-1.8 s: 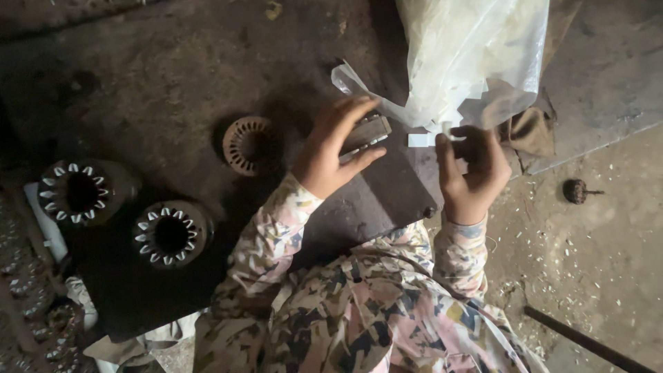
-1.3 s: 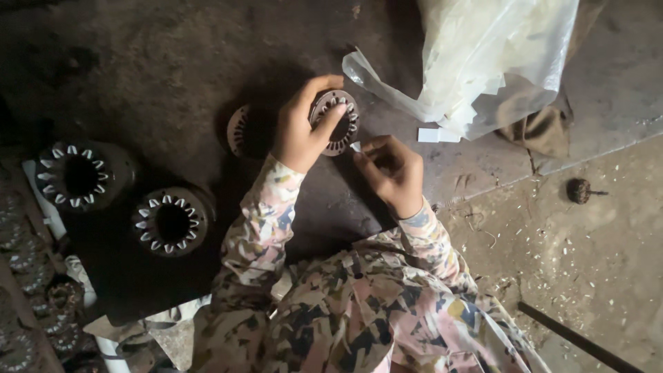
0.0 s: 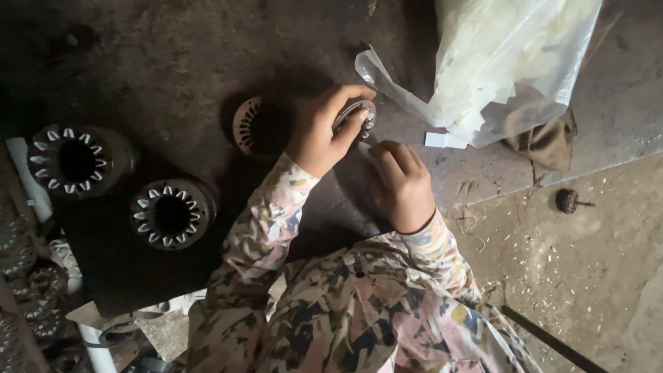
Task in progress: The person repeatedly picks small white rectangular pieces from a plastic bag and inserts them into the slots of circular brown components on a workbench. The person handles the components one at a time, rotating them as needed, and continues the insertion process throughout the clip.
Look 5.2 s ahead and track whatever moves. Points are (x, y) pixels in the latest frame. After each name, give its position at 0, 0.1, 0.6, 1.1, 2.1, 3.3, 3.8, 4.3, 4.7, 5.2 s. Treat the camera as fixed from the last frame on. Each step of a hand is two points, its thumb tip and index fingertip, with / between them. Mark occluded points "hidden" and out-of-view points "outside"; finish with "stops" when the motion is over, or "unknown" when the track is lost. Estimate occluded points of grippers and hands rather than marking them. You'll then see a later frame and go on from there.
grey slotted stator ring with white inserts: (354, 120) (354, 120) (356, 129) (360, 132) (371, 133) (352, 159) (352, 159) (352, 159) (332, 137) (333, 125)
small white insulation piece: (435, 140) (435, 140) (435, 140) (435, 140) (420, 156) (388, 122) (352, 132) (419, 137) (348, 146) (353, 140)
left hand: (360, 110)/(367, 91) (360, 111)/(368, 95) (363, 113)/(370, 100) (373, 123)/(378, 112) (380, 123)/(378, 106) (375, 123)/(363, 123) (349, 135)/(333, 131) (386, 150)/(387, 116) (357, 109)/(358, 98) (360, 111)/(358, 102)
right hand: (369, 170)/(368, 151) (372, 168)/(372, 151) (367, 156)/(373, 149) (363, 151)/(382, 150) (416, 145)/(436, 142) (408, 120)/(407, 119) (365, 152)/(363, 128) (417, 148)/(424, 139) (352, 154)/(358, 147) (355, 166)/(349, 147)

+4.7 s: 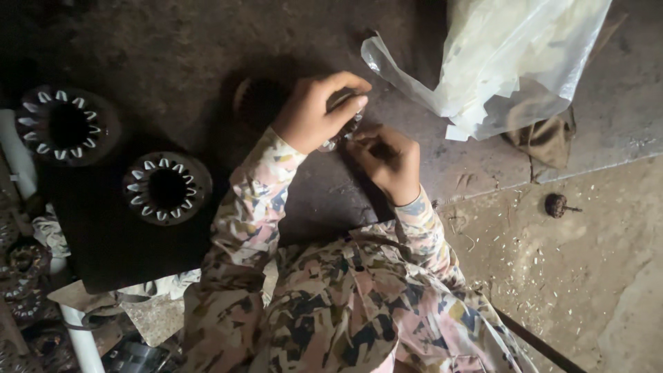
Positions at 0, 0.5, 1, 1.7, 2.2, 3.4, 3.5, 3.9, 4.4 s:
grey slotted stator ring with white inserts: (341, 120) (344, 108) (343, 110) (348, 109) (354, 103) hidden hidden hidden hidden
small white insulation piece: (457, 133) (457, 133) (457, 133) (457, 133) (432, 148) (425, 144) (423, 141) (409, 129) (416, 127)
left hand: (363, 99)/(363, 88) (365, 101)/(363, 91) (364, 97)/(361, 86) (366, 103)/(364, 96) (370, 108)/(369, 100) (402, 128)/(403, 115) (412, 142)/(420, 118) (411, 137)/(415, 119) (407, 130)/(403, 117)
right hand: (353, 146)/(360, 139) (356, 158)/(351, 138) (365, 158)/(361, 144) (358, 144)/(377, 142) (419, 134)/(423, 129) (446, 139)/(437, 140) (447, 138)/(437, 138) (423, 141)/(426, 132) (432, 139)/(439, 131)

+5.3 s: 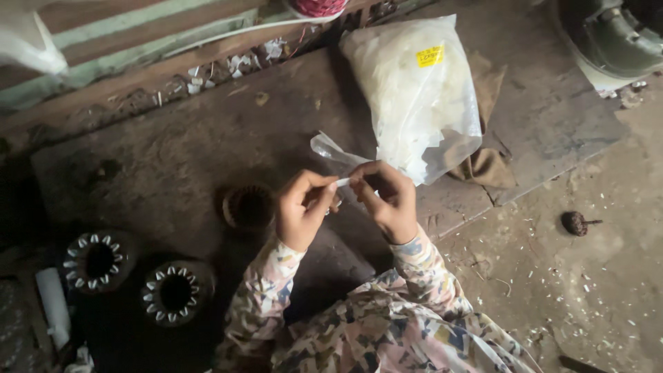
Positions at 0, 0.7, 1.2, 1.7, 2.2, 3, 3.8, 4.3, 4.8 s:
grey slotted stator ring with white inserts: (334, 203) (334, 203) (340, 210) (323, 193) (317, 200) (322, 193) stops
small white insulation piece: (343, 182) (341, 196) (412, 186) (360, 200) (332, 208) (326, 207) hidden hidden (325, 212)
left hand: (333, 188)/(334, 183) (322, 199)/(309, 197) (352, 209)/(347, 185) (325, 173)/(321, 165) (314, 183)/(313, 176) (324, 185)/(321, 175) stops
right hand: (357, 182)/(354, 179) (359, 224)/(344, 193) (393, 193)/(403, 181) (362, 206)/(362, 200) (339, 223)/(344, 219) (333, 223)/(335, 218) (335, 225)/(333, 212) (333, 227)/(331, 217) (334, 224)/(348, 222)

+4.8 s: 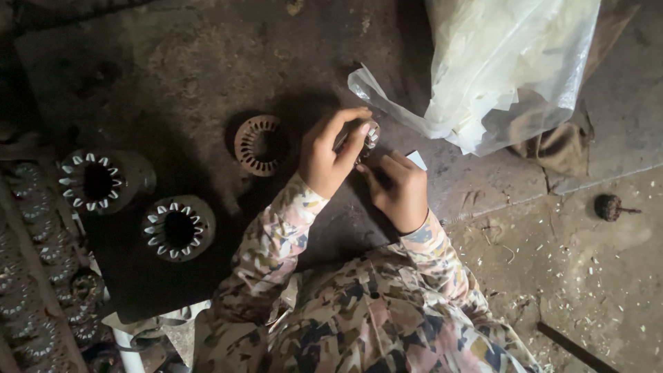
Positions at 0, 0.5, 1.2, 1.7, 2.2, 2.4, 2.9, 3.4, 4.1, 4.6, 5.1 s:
grey slotted stator ring with white inserts: (359, 139) (359, 148) (364, 145) (360, 152) (360, 142) (360, 147) (344, 168) (46, 163) (52, 161) (54, 164) (56, 185)
left hand: (363, 127)/(363, 113) (362, 128)/(370, 126) (381, 154)/(368, 125) (358, 166)/(354, 121) (361, 154)/(341, 119) (374, 151)/(345, 121) (368, 182)/(343, 156) (104, 173)/(86, 159) (102, 180)/(81, 172) (109, 181)/(74, 169) (297, 197)/(293, 191)
right hand: (363, 169)/(381, 170) (363, 169)/(379, 164) (374, 163)/(384, 128) (375, 157)/(388, 129) (379, 145)/(391, 120) (382, 153)/(391, 126) (387, 145)/(385, 131) (362, 162)/(365, 157) (353, 170)/(356, 166) (351, 175)/(354, 171) (408, 190)/(416, 167)

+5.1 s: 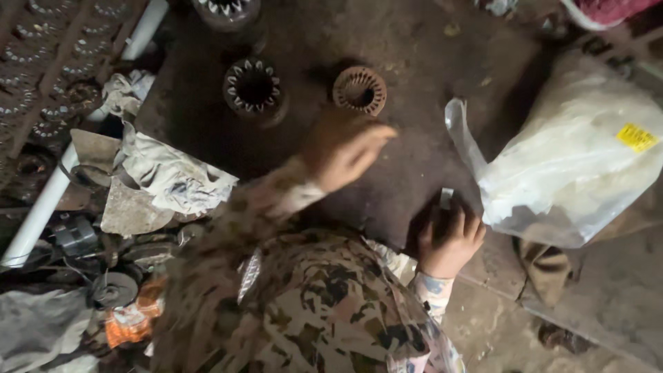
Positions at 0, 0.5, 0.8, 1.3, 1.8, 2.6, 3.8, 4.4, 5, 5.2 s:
rusty brown slotted stator ring: (359, 92) (355, 94) (365, 100) (409, 160) (422, 156) (422, 156) (425, 142) stops
small white insulation piece: (446, 198) (437, 200) (434, 201) (449, 203) (460, 172) (390, 201) (416, 167) hidden hidden hidden
left hand: (378, 145)/(386, 136) (364, 130)/(364, 101) (375, 123)/(371, 106) (407, 155)/(398, 162) (443, 171)/(453, 152) (375, 204)/(368, 201) (421, 153)/(426, 122) (415, 148)/(416, 116) (410, 156)/(424, 115) (410, 157)/(430, 120)
right hand: (432, 212)/(452, 198) (428, 208)/(452, 201) (429, 211)/(453, 211) (449, 209)/(467, 204) (466, 187)/(473, 183) (403, 206)/(407, 206) (413, 179)/(421, 176) (408, 175)/(423, 158) (412, 187)/(419, 173) (415, 177)/(421, 166)

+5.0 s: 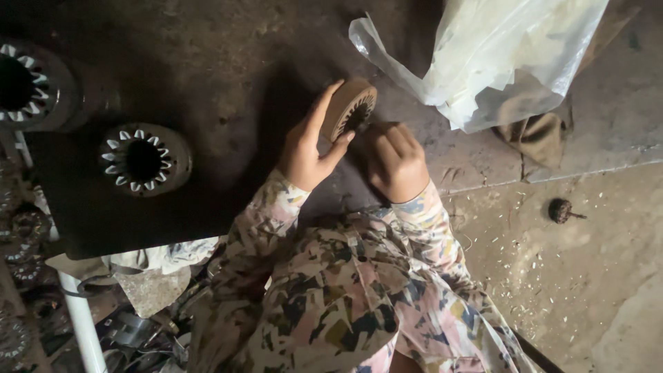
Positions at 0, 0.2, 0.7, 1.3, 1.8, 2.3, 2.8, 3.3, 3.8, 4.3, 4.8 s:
rusty brown slotted stator ring: (349, 111) (353, 113) (355, 117) (357, 115) (365, 128) (361, 137) (362, 134) (367, 126) (364, 129) (367, 127) (370, 127)
small white insulation piece: hidden hidden (358, 131) (358, 129) (365, 141) (365, 148) (366, 144) (368, 141) (369, 139) (370, 137) (374, 137)
handful of white insulation pieces: hidden hidden hidden hidden hidden (452, 128) (466, 168) (458, 167) stops
left hand: (349, 134)/(334, 85) (351, 136)/(343, 87) (347, 135)/(350, 89) (350, 139)/(352, 90) (357, 143)/(362, 101) (358, 150)/(361, 110) (359, 145)/(363, 108) (362, 139)/(368, 100) (360, 139)/(365, 101) (363, 138)/(366, 100) (369, 149)/(361, 97)
right hand: (375, 156)/(372, 142) (371, 146)/(369, 132) (368, 136)/(378, 125) (375, 134)/(383, 126) (458, 108)/(500, 67) (451, 117)/(470, 91) (467, 180)/(474, 151) (502, 128)/(497, 113) (438, 93)/(444, 61) (492, 128)/(507, 110) (494, 154)/(500, 134)

